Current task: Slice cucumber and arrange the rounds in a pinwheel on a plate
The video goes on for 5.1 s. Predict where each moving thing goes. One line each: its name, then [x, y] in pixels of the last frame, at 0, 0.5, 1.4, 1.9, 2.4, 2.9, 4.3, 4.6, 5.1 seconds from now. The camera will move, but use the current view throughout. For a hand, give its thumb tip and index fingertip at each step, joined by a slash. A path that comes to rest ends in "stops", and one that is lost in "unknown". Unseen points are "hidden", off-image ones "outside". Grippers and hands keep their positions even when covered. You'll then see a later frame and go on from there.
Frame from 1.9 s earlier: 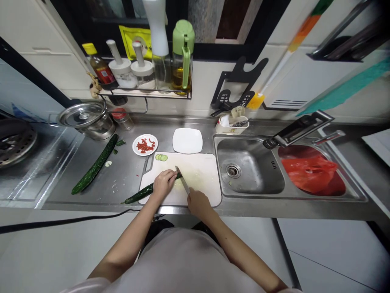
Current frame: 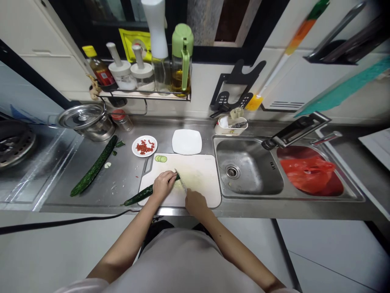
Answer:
kitchen knife: [184, 186] [183, 184] [185, 187] [178, 174] [183, 183] [186, 187] [195, 182] [195, 183] [193, 180]
thin cucumber slice: hidden hidden hidden hidden hidden hidden [183, 172] [181, 174] [168, 161]
left hand: [175, 176]/[177, 175] [175, 176]/[177, 175] [175, 176]/[178, 175] [176, 176]/[178, 175] [176, 176]/[178, 176] [176, 176]/[178, 175] [182, 176]/[182, 171] [183, 176]/[181, 175] [166, 159]/[166, 163]
right hand: [190, 196]/[188, 194] [188, 193]/[186, 192] [191, 196]/[189, 195] [184, 184]/[183, 184] [189, 192]/[187, 190] [192, 195]/[190, 194] [199, 190]/[199, 179] stops

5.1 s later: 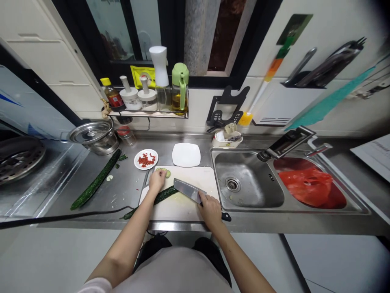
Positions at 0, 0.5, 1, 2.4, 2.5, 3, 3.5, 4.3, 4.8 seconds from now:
kitchen knife: [192, 192] [193, 190] [190, 190] [183, 188] [183, 188] [179, 186] [179, 186] [184, 199] [183, 196]
left hand: [166, 171]/[165, 175] [162, 170]/[161, 170] [163, 174]/[161, 173] [174, 189]/[175, 186] stops
right hand: [200, 203]/[199, 191] [201, 199]/[201, 190] [196, 197]/[196, 194] [188, 197]/[187, 196] [188, 197]/[187, 195] [185, 197]/[184, 195] [185, 196]/[183, 195] [189, 207]/[187, 206] [188, 205]/[186, 204]

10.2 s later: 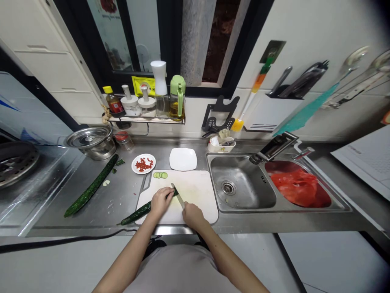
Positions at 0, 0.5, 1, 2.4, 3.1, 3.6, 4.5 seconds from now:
kitchen knife: [181, 200] [185, 195] [185, 195] [191, 196] [184, 192] [179, 189] [178, 191]
thin cucumber slice: hidden hidden [175, 185] [166, 176] stops
left hand: [172, 192]/[175, 191] [172, 192]/[175, 190] [170, 185]/[165, 177] [163, 176]/[163, 173] [171, 188]/[172, 188] [173, 192]/[174, 190] [173, 192]/[174, 191]
right hand: [186, 209]/[185, 208] [191, 203]/[189, 202] [193, 204]/[192, 193] [201, 206]/[199, 196] [189, 200]/[188, 201] [184, 198]/[183, 199] [183, 201]/[182, 199]

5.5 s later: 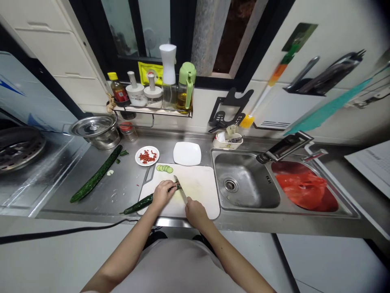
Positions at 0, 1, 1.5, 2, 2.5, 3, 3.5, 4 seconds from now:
right hand: [190, 205]/[187, 203] [189, 204]/[186, 202] [191, 207]/[188, 206] [188, 203]/[185, 202] [189, 206]/[187, 205] [189, 206]/[186, 205] [186, 203]/[184, 201] [184, 200]/[182, 197]

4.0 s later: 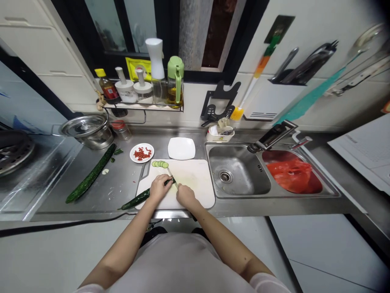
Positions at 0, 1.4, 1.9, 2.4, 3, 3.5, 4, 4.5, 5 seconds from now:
kitchen knife: [175, 182] [183, 181] [184, 182] [183, 182] [188, 183] [187, 179] [190, 177] [186, 178] [182, 178]
thin cucumber slice: hidden [175, 172] [173, 172] [168, 166] stops
left hand: [172, 180]/[172, 179] [168, 172]/[166, 169] [171, 175]/[170, 169] [166, 169]/[166, 166] [164, 168]/[163, 167] [165, 169]/[167, 168] [164, 170]/[165, 170] [169, 178]/[170, 177] [170, 178]/[171, 178]
right hand: [181, 192]/[178, 189] [190, 190]/[188, 183] [192, 192]/[190, 181] [191, 191]/[190, 181] [194, 192]/[195, 185] [192, 187]/[192, 185] [195, 187]/[194, 186] [191, 186]/[190, 185] [188, 185]/[187, 185]

